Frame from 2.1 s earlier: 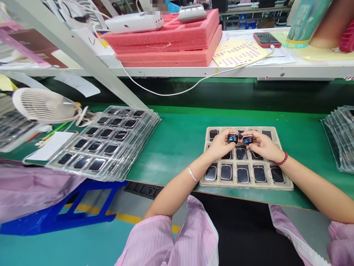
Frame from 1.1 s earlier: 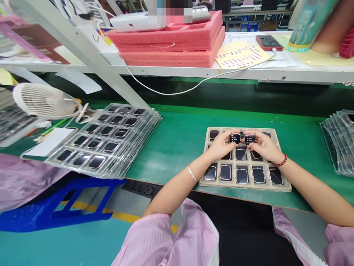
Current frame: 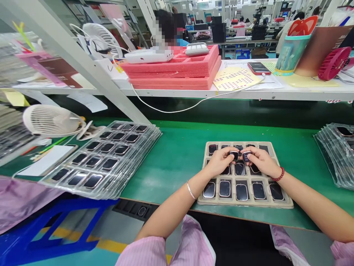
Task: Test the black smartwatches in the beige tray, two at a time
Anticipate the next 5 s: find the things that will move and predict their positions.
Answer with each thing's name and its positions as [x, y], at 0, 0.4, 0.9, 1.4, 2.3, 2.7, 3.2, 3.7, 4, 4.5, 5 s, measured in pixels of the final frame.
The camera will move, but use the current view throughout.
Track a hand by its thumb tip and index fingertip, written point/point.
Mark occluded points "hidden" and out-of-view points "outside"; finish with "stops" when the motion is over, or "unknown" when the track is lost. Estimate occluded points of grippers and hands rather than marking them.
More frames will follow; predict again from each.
left hand: [234, 156]/[239, 151] [236, 155]/[239, 150] [234, 158]/[237, 146] stops

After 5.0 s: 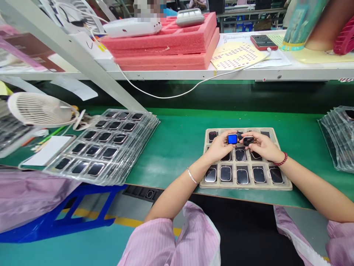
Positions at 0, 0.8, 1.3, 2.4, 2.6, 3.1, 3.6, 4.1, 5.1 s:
left hand: [233, 147]/[237, 133] [235, 145]/[237, 134] [233, 146]/[237, 134] [236, 138]/[239, 135] [237, 141]/[239, 135] [234, 145]/[238, 136] [235, 145]/[239, 136] [233, 147]/[241, 134] [235, 144]/[239, 136]
right hand: [249, 146]/[241, 137] [249, 147]/[240, 137] [248, 147]/[241, 137] [246, 146]/[243, 144] [246, 146]/[243, 142] [247, 147]/[241, 139] [246, 148]/[243, 142] [247, 144]/[241, 138] [248, 145]/[241, 139]

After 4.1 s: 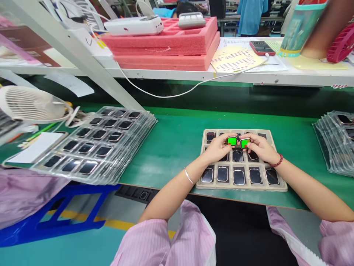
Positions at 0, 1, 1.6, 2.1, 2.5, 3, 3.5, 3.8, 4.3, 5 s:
black smartwatch: [232, 141] [231, 141] [230, 139] [225, 131] [231, 138] [233, 139] stops
black smartwatch: [245, 143] [245, 142] [244, 139] [256, 127] [247, 137] [249, 140] stops
left hand: [230, 147]/[238, 136] [232, 145]/[237, 137] [234, 147]/[234, 130] [220, 124]/[234, 134] [235, 147]/[235, 131] stops
right hand: [245, 145]/[239, 139] [246, 146]/[238, 140] [243, 148]/[240, 131] [263, 122]/[247, 131] [245, 146]/[244, 132] [244, 146]/[242, 136] [243, 148]/[242, 138] [244, 147]/[242, 138] stops

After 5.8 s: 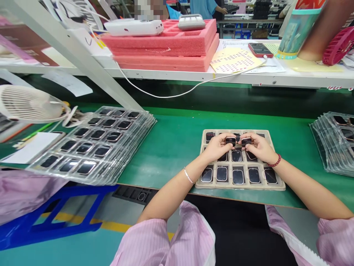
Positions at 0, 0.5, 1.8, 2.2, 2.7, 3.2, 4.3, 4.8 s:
black smartwatch: [231, 141] [232, 141] [241, 184] [254, 248] [229, 161] [225, 163] [225, 162] [210, 170]
black smartwatch: [246, 142] [248, 141] [247, 141] [245, 140] hidden [245, 153] [244, 159] [247, 157]
left hand: [234, 146]/[236, 138] [232, 145]/[237, 136] [236, 206]/[253, 168] [246, 242]/[272, 223] [232, 168]/[232, 151] [232, 167]/[230, 154] [229, 166]/[229, 154] [214, 174]/[214, 153]
right hand: [244, 146]/[241, 138] [244, 146]/[241, 139] [244, 145]/[241, 139] [250, 134]/[240, 131] unknown

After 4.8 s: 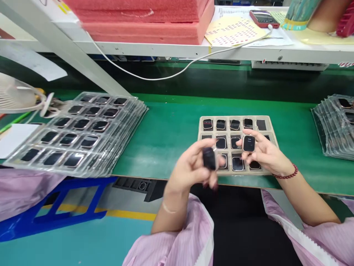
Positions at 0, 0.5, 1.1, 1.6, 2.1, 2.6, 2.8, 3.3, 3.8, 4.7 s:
black smartwatch: [209, 158] [212, 144] [225, 128] [224, 128] [227, 126] [228, 129] [228, 126] [229, 126] [222, 127] hidden
black smartwatch: [249, 143] [288, 144] [239, 126] [238, 126] [237, 124] [235, 128] [236, 127] [236, 128] [239, 127] hidden
left hand: [214, 162]/[213, 141] [221, 144]/[224, 125] [229, 134]/[229, 123] [227, 135]/[229, 124] [228, 127]/[228, 115] [231, 131]/[230, 119] [231, 131]/[230, 119] [231, 131]/[230, 121] [227, 133]/[228, 122] [220, 143]/[221, 140]
right hand: [254, 157]/[246, 136] [274, 148]/[259, 125] [238, 130]/[232, 121] [240, 133]/[231, 122] [239, 127]/[233, 115] [236, 132]/[230, 123] [236, 132]/[230, 123] [236, 132]/[230, 122] [238, 132]/[232, 123] [243, 135]/[242, 136]

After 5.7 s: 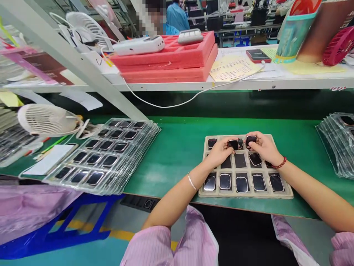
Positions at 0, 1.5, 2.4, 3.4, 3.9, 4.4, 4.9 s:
black smartwatch: [251, 140] [245, 142] [249, 149] [246, 150] stops
left hand: [235, 149]/[239, 141] [234, 144]/[234, 135] [236, 147]/[237, 141] [235, 148]/[237, 143] [235, 147]/[237, 143] [234, 150]/[236, 142] [233, 149]/[235, 141]
right hand: [247, 142]/[246, 138] [247, 144]/[241, 135] [246, 148]/[241, 144] [244, 150]/[240, 147] [244, 150]/[239, 148] [246, 152]/[238, 145] [246, 153]/[239, 145]

